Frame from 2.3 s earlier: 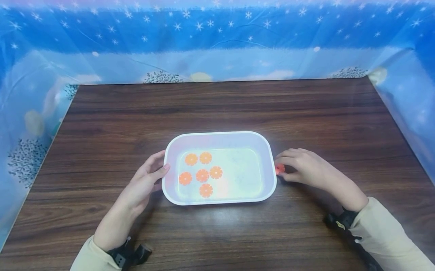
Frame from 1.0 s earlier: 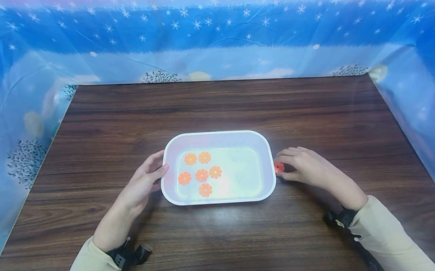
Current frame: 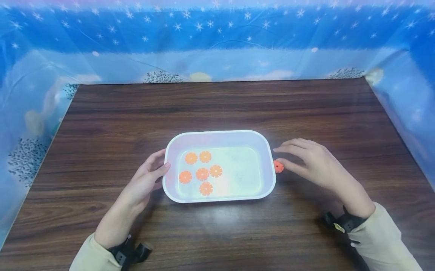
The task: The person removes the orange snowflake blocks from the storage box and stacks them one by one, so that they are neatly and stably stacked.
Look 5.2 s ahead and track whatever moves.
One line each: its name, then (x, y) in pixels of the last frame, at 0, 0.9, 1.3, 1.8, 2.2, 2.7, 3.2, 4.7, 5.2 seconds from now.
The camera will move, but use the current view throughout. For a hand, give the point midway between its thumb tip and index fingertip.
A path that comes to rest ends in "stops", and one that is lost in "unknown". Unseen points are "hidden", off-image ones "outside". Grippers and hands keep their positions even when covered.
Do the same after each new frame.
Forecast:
orange snowflake block: (215, 171) (215, 171) (215, 171) (215, 171) (215, 171) (216, 171) (217, 172) (217, 168) (233, 160)
right hand: (272, 157) (232, 160) (220, 164) (211, 167) (210, 171) (210, 172) (212, 171) (212, 168) (227, 162)

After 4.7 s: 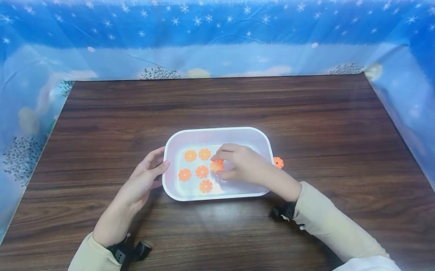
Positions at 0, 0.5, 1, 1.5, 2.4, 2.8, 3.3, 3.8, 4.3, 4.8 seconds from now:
orange snowflake block: (217, 166) (233, 158) (250, 158) (272, 158) (282, 161) (281, 162) stops
right hand: (212, 166) (227, 160) (244, 161) (266, 161) (273, 164) stops

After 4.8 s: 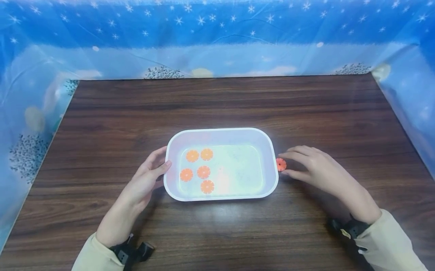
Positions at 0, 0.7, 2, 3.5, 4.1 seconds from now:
right hand: (276, 165) (271, 158) (211, 173) (204, 184) (204, 185)

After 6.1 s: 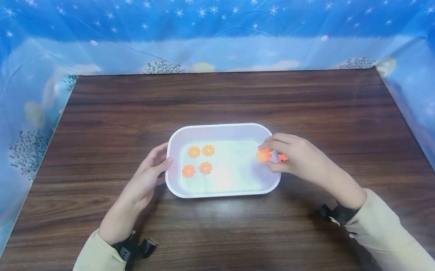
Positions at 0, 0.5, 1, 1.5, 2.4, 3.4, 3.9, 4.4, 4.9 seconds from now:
orange snowflake block: (264, 155) (285, 153) (288, 156) (286, 158) (284, 160) stops
right hand: (259, 156) (278, 155) (280, 157) (277, 160) (274, 161) (275, 153) (262, 150) (236, 156) (210, 163)

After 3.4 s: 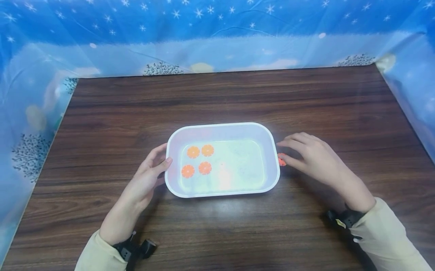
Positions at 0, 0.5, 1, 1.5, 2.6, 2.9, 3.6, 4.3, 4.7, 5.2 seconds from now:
orange snowflake block: (205, 168) (205, 168) (205, 168) (205, 168) (203, 168) (203, 169) (203, 170) (204, 170) (212, 161) (230, 149)
right hand: (273, 151) (261, 149) (235, 156) (209, 163) (199, 169) (199, 170) (199, 169) (201, 169) (205, 161) (224, 151)

